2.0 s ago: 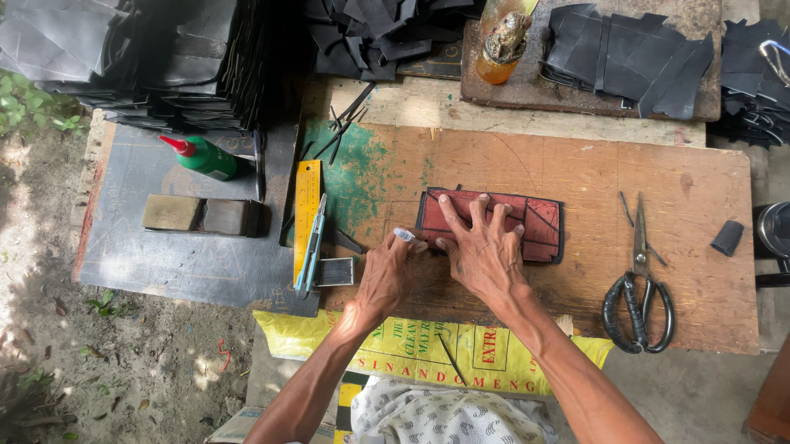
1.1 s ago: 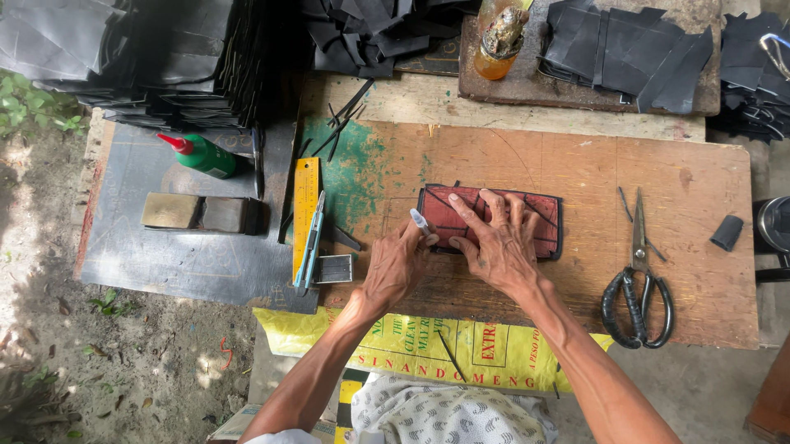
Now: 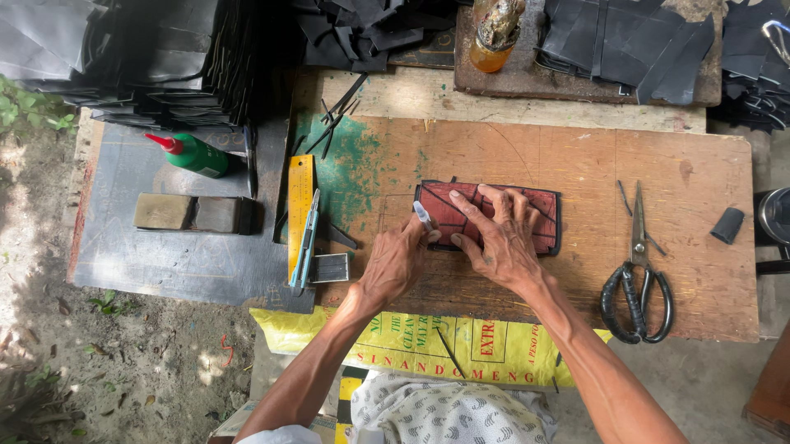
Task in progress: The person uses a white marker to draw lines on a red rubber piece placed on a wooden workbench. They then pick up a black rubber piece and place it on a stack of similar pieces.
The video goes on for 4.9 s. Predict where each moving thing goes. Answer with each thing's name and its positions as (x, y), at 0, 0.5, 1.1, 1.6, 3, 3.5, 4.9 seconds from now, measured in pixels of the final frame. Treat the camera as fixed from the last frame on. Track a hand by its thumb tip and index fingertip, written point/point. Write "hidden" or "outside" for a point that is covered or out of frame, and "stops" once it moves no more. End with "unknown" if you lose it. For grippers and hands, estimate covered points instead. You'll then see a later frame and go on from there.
white marker pen: (423, 217) (440, 217) (441, 219) (473, 229) (485, 231) (501, 248) (476, 262)
left hand: (428, 238)/(428, 227) (441, 238)/(441, 229) (446, 236)/(441, 232) (458, 246)/(469, 233) (477, 245)/(488, 238) (496, 261)/(506, 248) (503, 262)/(511, 257)
right hand: (454, 241)/(453, 199) (460, 241)/(453, 200) (474, 246)/(457, 200) (494, 246)/(471, 218) (513, 250)/(499, 236) (518, 250)/(500, 232) (518, 254)/(497, 220)

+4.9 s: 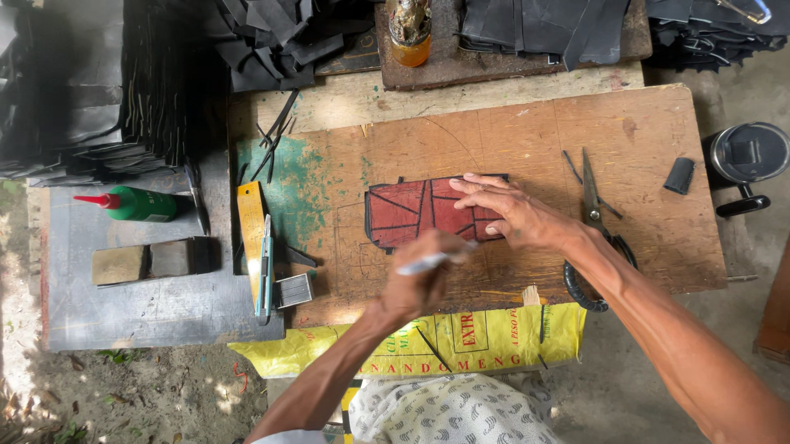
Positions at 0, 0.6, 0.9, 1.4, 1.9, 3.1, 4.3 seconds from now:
white marker pen: (432, 261) (440, 240) (464, 252) (430, 197) (520, 189) (422, 132) (316, 191)
left hand: (459, 256)/(465, 251) (447, 248)/(459, 239) (465, 259)/(475, 242) (447, 212)/(460, 204) (502, 211)/(506, 207) (437, 151)/(444, 155) (334, 219)/(319, 227)
right hand: (484, 239)/(456, 210) (488, 230)/(452, 206) (487, 233)/(453, 205) (459, 238)/(449, 210) (457, 245)/(446, 219) (454, 238)/(443, 211) (463, 232)/(461, 203)

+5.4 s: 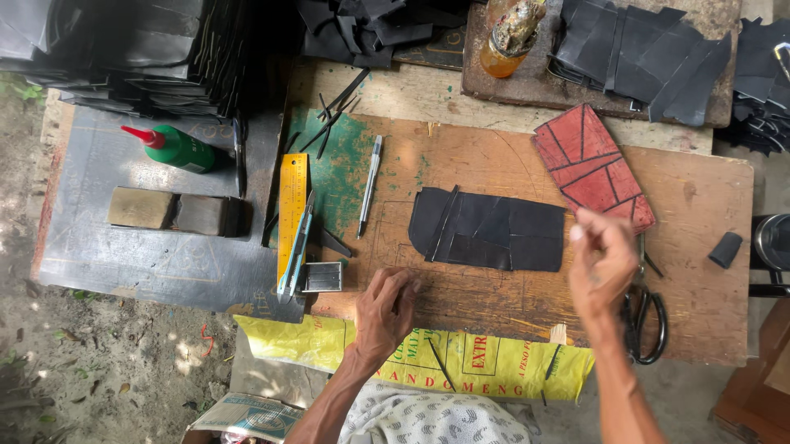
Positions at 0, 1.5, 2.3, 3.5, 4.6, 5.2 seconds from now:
black patchwork rubber piece: (490, 231) (490, 231) (490, 228) (505, 227) (669, 55) (666, 53)
left hand: (410, 288)/(412, 277) (416, 224)/(419, 219) (435, 187)/(443, 184) (452, 187)/(459, 181) (623, 7)/outside (625, 5)/outside
right hand: (579, 229)/(583, 216) (558, 236)/(566, 221) (535, 233)/(549, 195) (552, 228)/(561, 212) (739, 50)/(759, 29) (728, 52)/(744, 28)

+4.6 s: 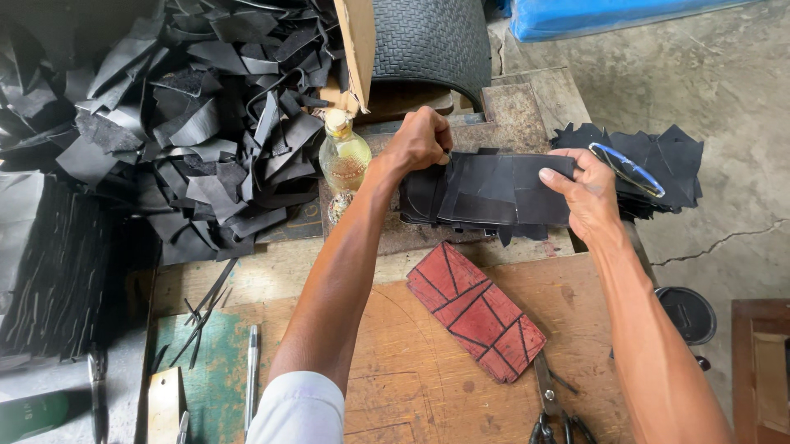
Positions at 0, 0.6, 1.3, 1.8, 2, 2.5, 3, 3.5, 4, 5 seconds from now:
left hand: (443, 159)/(445, 149) (443, 157)/(447, 147) (443, 160)/(446, 149) (442, 162)/(446, 150) (441, 163)/(446, 151) (438, 143)/(443, 138) (426, 221)/(423, 189) (425, 224)/(418, 188) (429, 224)/(419, 196) (418, 207)/(399, 171)
right hand: (542, 175)/(550, 155) (537, 174)/(540, 155) (533, 178)/(536, 156) (532, 176)/(536, 154) (531, 176)/(535, 153) (533, 178)/(543, 149) (548, 186)/(557, 154) (551, 177)/(554, 148) (567, 188)/(565, 167) (547, 213)/(556, 186)

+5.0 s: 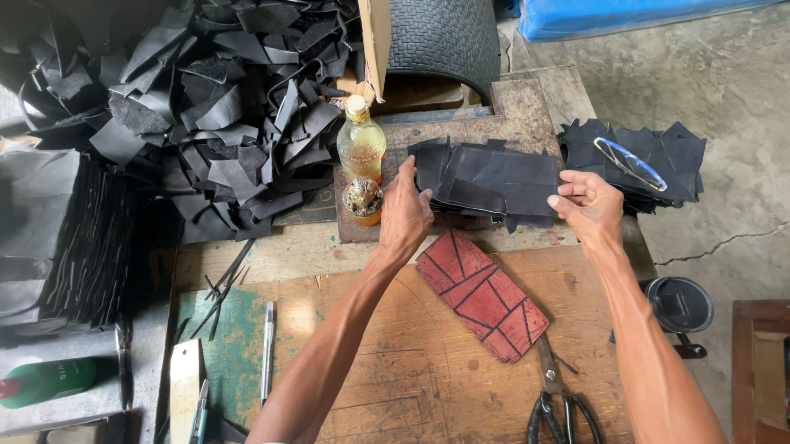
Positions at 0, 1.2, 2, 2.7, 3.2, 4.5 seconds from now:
small black rubber scrap: hidden hidden hidden (446, 218) (451, 218) (425, 247)
left hand: (425, 192)/(407, 156) (420, 185)/(413, 153) (427, 180)/(416, 155) (430, 226)/(429, 222) (434, 228)/(433, 222) (408, 258)/(421, 239)
right hand: (551, 200)/(562, 174) (557, 196)/(563, 176) (455, 143)/(454, 140) (463, 132)/(466, 139) (459, 139)/(462, 141) (445, 197)/(447, 176)

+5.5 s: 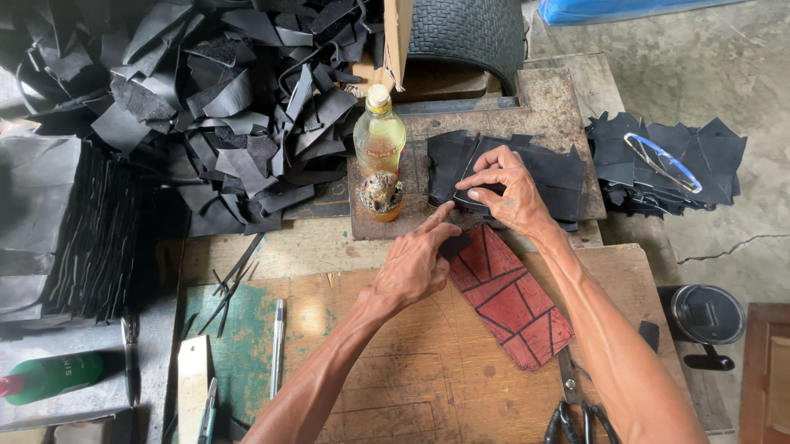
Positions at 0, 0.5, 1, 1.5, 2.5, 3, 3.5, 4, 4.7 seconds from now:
small black rubber scrap: (453, 244) (450, 234) (451, 149) stops
left hand: (434, 263)/(455, 232) (435, 237)/(453, 211) (443, 179)/(444, 151) (443, 180)/(442, 147) (441, 171)/(442, 149) (440, 172)/(440, 161) (439, 174)/(443, 159) (444, 186)/(451, 155) (439, 181)/(457, 145)
right hand: (470, 198)/(460, 187) (472, 196)/(463, 189) (474, 197)/(461, 186) (473, 194)/(468, 185) (468, 201)/(472, 158) (472, 198)/(472, 138) (463, 196)/(469, 152) (460, 210)/(469, 168) (449, 206)/(467, 168)

